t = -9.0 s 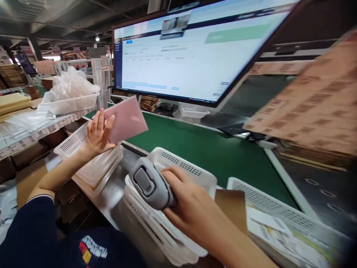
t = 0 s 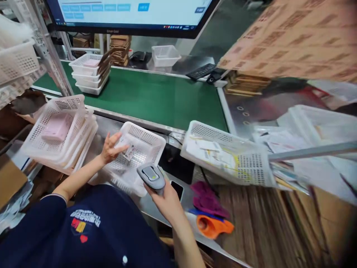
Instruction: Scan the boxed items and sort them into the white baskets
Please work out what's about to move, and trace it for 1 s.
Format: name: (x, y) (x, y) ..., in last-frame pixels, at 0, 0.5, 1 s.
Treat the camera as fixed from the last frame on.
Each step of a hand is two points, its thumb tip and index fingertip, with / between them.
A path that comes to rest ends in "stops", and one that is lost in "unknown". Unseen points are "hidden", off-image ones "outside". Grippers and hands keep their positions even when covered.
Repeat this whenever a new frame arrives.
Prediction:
gray barcode scanner: (151, 176) (140, 178) (127, 181)
white barcode slip: (128, 147) (123, 168) hidden
left hand: (120, 150)/(125, 148) (68, 129)/(52, 112) (61, 135)/(47, 121)

